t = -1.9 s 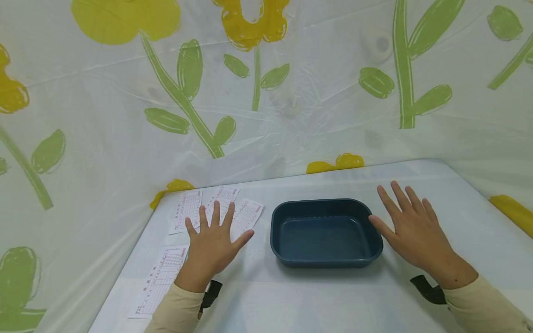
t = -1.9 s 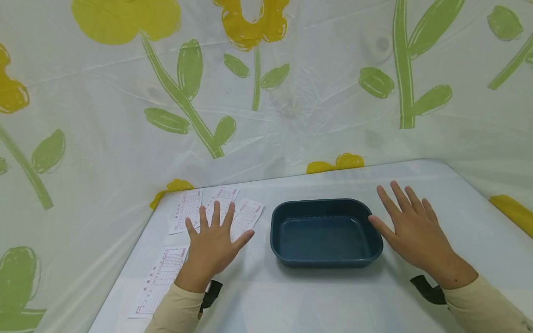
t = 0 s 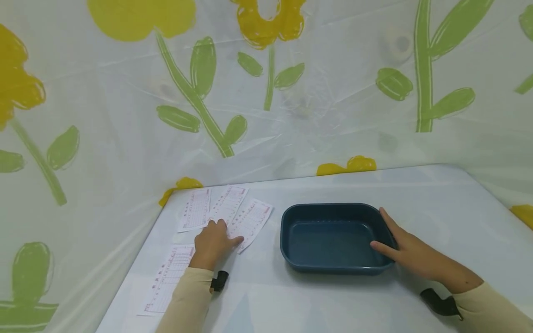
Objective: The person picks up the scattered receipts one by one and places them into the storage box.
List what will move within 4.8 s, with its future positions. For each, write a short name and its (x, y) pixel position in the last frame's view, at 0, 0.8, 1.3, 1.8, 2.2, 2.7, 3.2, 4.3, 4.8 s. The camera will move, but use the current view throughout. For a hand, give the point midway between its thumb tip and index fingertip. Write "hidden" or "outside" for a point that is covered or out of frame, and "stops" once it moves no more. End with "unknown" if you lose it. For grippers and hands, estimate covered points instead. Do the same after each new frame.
left hand: (231, 237) (228, 240) (229, 240) (230, 236) (229, 237) (230, 234) (233, 235) (228, 229) (225, 222)

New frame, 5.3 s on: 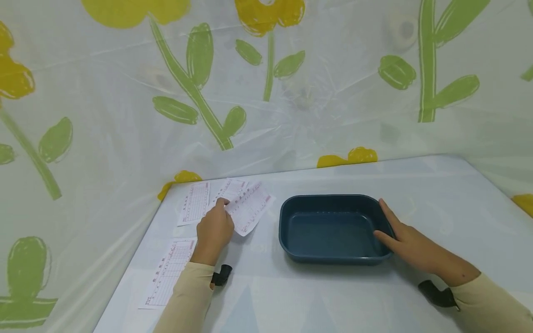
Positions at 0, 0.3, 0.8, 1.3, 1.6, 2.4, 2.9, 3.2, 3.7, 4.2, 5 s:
white receipt with red print: (250, 208) (251, 200) (254, 192) (257, 192) (262, 192) (284, 200) (295, 207) (304, 216) (316, 220) (324, 230) (331, 233)
left hand: (224, 207) (222, 202) (223, 196) (228, 195) (231, 195) (250, 201) (259, 204) (268, 206) (285, 208) (297, 212) (303, 218)

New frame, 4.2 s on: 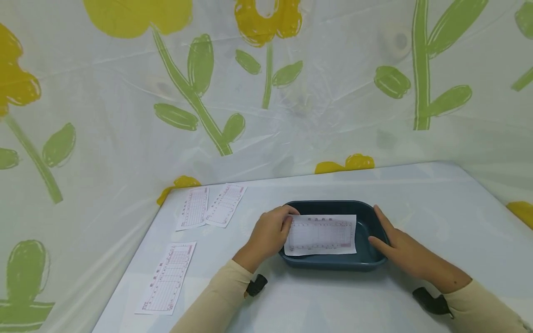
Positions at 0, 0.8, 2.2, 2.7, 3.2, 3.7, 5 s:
white receipt with red print: (321, 235) (327, 238) (329, 246) stops
left hand: (294, 217) (300, 223) (301, 231) (301, 220) (271, 211) (247, 216) (182, 244)

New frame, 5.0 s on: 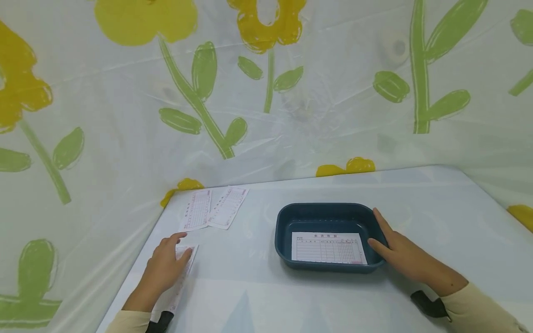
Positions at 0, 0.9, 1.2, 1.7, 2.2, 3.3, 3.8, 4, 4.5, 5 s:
white receipt with red print: (182, 277) (182, 277) (182, 277) (182, 277) (182, 277) (182, 277) (176, 278) (179, 277) (184, 268) (199, 258)
left hand: (185, 244) (171, 261) (171, 261) (169, 263) (168, 263) (168, 262) (171, 262) (167, 259) (171, 252) (184, 242)

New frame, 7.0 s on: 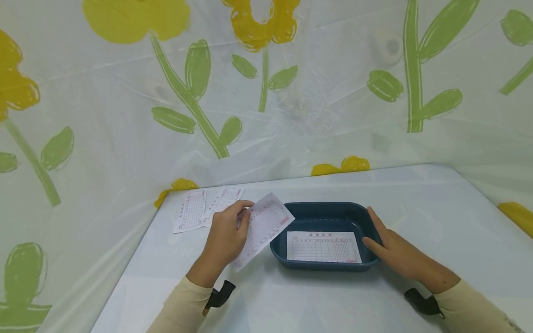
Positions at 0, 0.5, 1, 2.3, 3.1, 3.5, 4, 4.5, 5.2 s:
white receipt with red print: (261, 228) (280, 220) (294, 215) (319, 228) (320, 236) (320, 240) (319, 241) (313, 241) (313, 241)
left hand: (251, 210) (271, 203) (284, 199) (318, 212) (318, 224) (319, 228) (318, 230) (313, 213) (253, 199)

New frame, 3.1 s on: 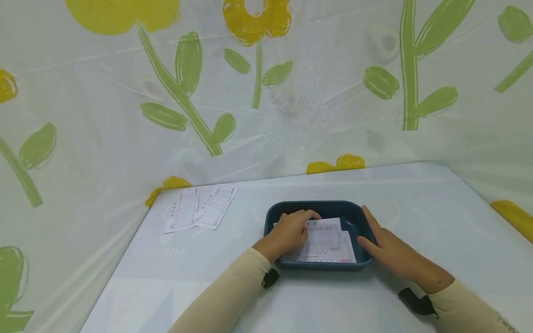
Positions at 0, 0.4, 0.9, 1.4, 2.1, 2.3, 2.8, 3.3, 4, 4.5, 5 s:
left hand: (312, 224) (314, 228) (312, 229) (307, 212) (247, 199) (234, 199) (207, 198) (187, 202) (173, 212) (175, 218) (174, 219)

